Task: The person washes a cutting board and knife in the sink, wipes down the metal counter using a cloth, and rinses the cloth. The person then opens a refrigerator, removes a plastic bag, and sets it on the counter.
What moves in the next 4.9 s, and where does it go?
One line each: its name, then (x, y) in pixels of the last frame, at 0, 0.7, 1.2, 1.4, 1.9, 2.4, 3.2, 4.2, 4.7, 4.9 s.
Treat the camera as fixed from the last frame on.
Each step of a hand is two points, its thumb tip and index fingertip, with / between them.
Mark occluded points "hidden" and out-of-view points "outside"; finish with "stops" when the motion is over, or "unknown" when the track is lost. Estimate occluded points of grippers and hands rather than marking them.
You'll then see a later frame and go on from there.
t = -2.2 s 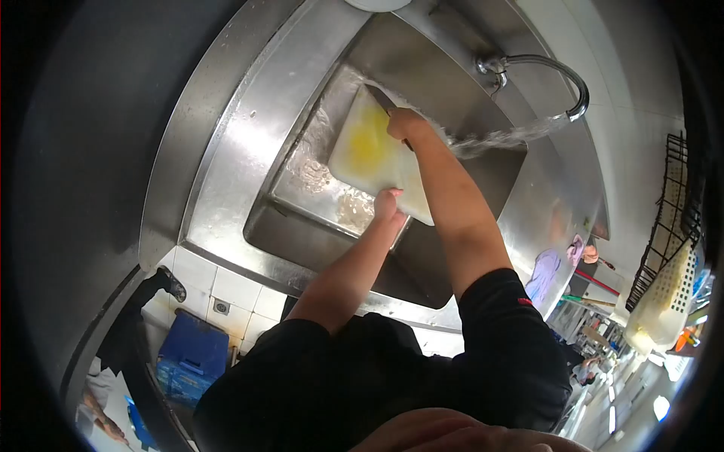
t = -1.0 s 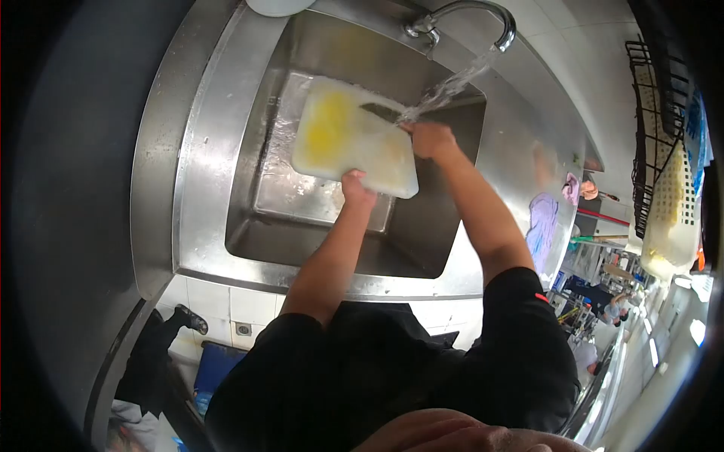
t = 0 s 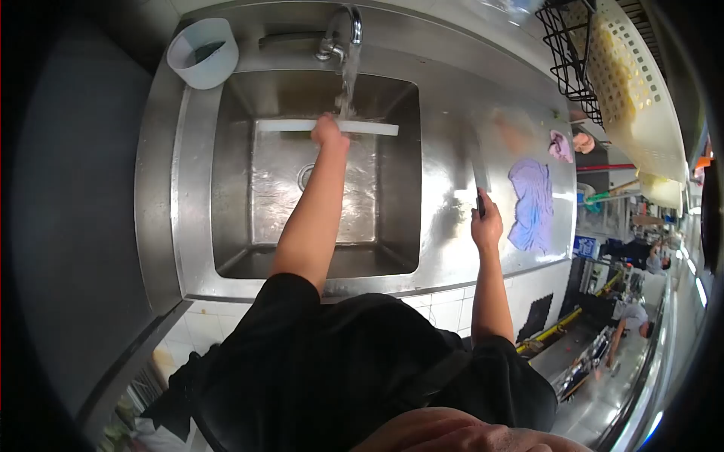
white cutting board with yellow stain: (339, 127) (326, 177) (336, 179) (317, 173) (418, 161) (447, 146) (322, 8) (347, 4) stops
large knife with wooden handle: (478, 175) (481, 184) (481, 184) (481, 184) (481, 184) (481, 184) hidden (481, 191) (513, 189) (495, 175)
left hand: (325, 113)/(327, 111) (322, 202)/(321, 192) (319, 211)/(318, 197) (277, 211)/(276, 191) (332, 100)/(338, 102) (281, 50)/(290, 19) outside (448, 211)/(447, 207) (495, 252)/(502, 233) (495, 248)/(500, 229)
right hand: (475, 211)/(481, 190) (310, 112)/(318, 85) (344, 82)/(349, 73) (382, 106)/(371, 113) (496, 176)/(499, 165) (568, 236)/(577, 213) (432, 3)/outside (478, 230)/(489, 222) (523, 222)/(524, 209) (513, 223)/(515, 212)

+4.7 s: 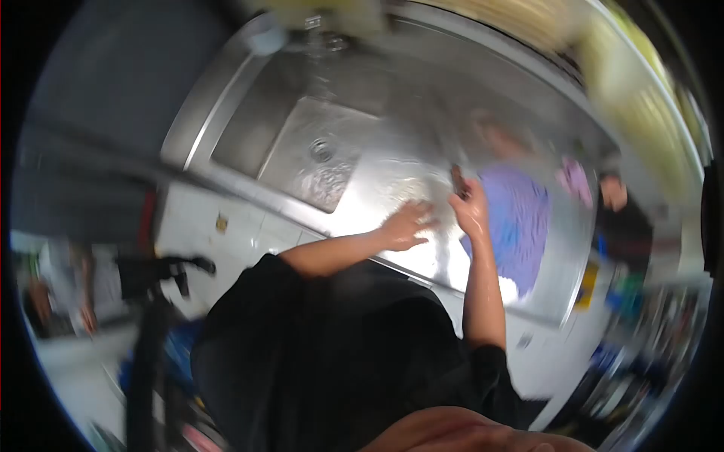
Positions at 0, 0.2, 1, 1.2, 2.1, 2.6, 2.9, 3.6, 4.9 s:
large knife with wooden handle: (455, 164) (429, 140) (220, 112) stops
large purple-blue cloth: (515, 226) (515, 226) (515, 226) (515, 226) (515, 226) (515, 226) (515, 226) (513, 224) (290, 116)
left hand: (426, 238)/(439, 218) (427, 233)/(439, 213) (244, 183)/(229, 169) (235, 180)/(214, 170) (222, 133)/(225, 131) (308, 166)/(310, 151) (331, 43)/(337, 43) (329, 135)/(332, 128) (283, 99)/(299, 103)
right hand: (452, 196)/(462, 186) (436, 191)/(442, 181) (203, 135)/(212, 116) (197, 139)/(205, 121) (253, 188)/(256, 171) (304, 208)/(303, 187) (329, 64)/(329, 66) (478, 204)/(502, 206) (277, 119)/(275, 115)

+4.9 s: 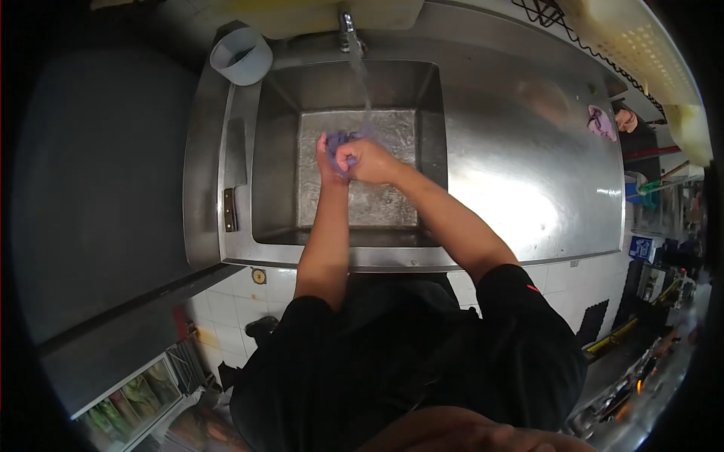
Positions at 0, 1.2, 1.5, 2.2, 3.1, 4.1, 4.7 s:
large purple-blue cloth: (343, 153) (368, 119) (372, 125) (352, 115) (373, 133) (473, 178) (485, 196)
small pink cloth: (601, 123) (601, 123) (601, 123) (601, 123) (601, 123) (603, 126) (492, 92)
left hand: (323, 134)/(345, 132) (367, 92)/(332, 66) (372, 103)/(364, 84) (349, 98)/(354, 95) (373, 121)/(369, 106) (424, 158)/(416, 148) (430, 180)/(415, 160)
right hand: (351, 170)/(348, 166) (371, 150)/(366, 145) (375, 144)/(366, 140) (373, 143)/(376, 103) (357, 162)/(355, 161) (599, 120)/(609, 115) (495, 102)/(494, 94)

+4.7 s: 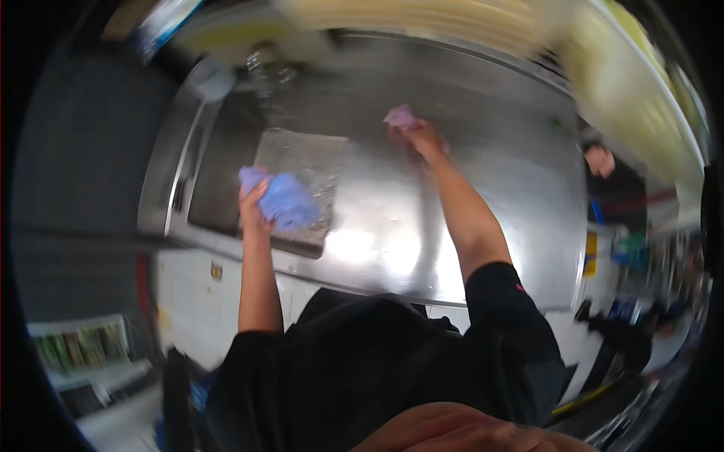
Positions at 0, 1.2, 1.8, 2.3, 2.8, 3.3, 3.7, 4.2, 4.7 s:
large purple-blue cloth: (283, 199) (194, 236) stops
small pink cloth: (404, 120) (259, 126) (247, 128) (257, 141) (253, 151) (251, 157) (242, 155) (239, 154) (242, 167)
left hand: (262, 186)/(262, 170) (194, 212)/(190, 200) (260, 143)/(251, 124) (257, 137)/(259, 128) (267, 146)/(266, 152) (263, 141)/(257, 144) (258, 150)/(263, 130) (258, 144)/(263, 151) (255, 158)/(253, 157)
right hand: (402, 129)/(408, 123) (274, 116)/(277, 113) (263, 112)/(263, 113) (270, 148)/(274, 131) (255, 167)/(252, 142) (256, 164)/(259, 162) (260, 168)/(258, 167) (246, 173)/(252, 143) (251, 184)/(254, 180)

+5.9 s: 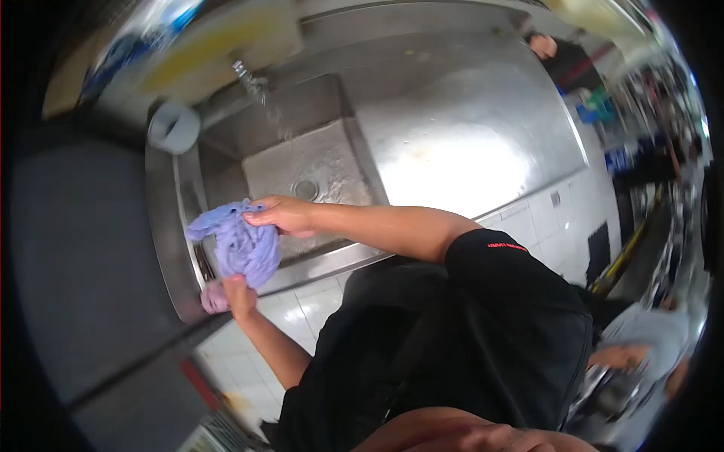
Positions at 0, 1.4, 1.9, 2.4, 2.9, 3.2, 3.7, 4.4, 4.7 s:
large purple-blue cloth: (241, 240) (620, 246) (632, 235) (643, 221) (633, 200) (621, 199) (608, 174) (555, 108) (547, 100)
left hand: (233, 267)/(223, 243) (612, 222)/(615, 218) (614, 173)/(623, 164) (623, 164)/(622, 164) (595, 168)/(595, 156) (580, 182)/(581, 163) (576, 146)/(562, 114) (538, 66)/(528, 53) (530, 52)/(520, 37)
right hand: (246, 218)/(237, 218) (658, 251)/(660, 244) (684, 292)/(686, 286) (687, 260)/(689, 254) (678, 217)/(679, 212) (671, 213)/(671, 209) (654, 203)/(653, 198) (584, 156)/(584, 142) (573, 150)/(573, 134)

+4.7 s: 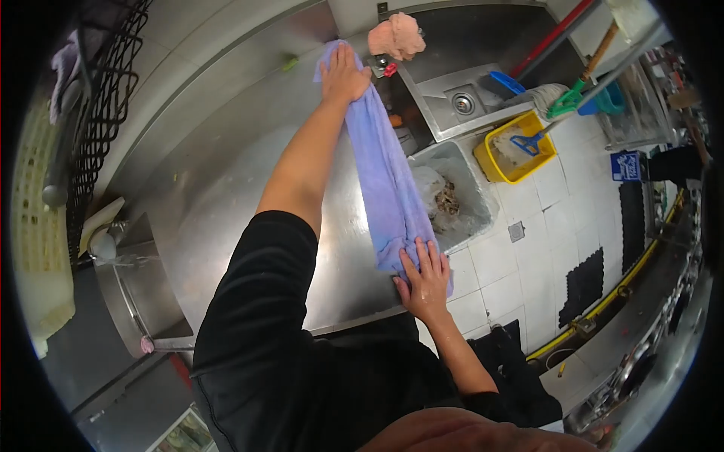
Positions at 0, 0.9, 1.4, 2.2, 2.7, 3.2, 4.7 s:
large purple-blue cloth: (385, 169) (370, 173) (273, 230) (243, 239) (247, 233) (237, 239) (105, 257)
left hand: (367, 69)/(346, 46) (338, 63)/(329, 43) (245, 111)/(241, 89) (208, 138)/(207, 118) (227, 126)/(228, 106) (221, 132)/(221, 112) (77, 269)/(74, 272)
right hand: (402, 281)/(406, 252) (366, 262)/(380, 233) (262, 300)/(270, 282) (252, 298)/(263, 286) (249, 299)/(263, 287) (232, 311)/(244, 293) (122, 241)/(124, 220)

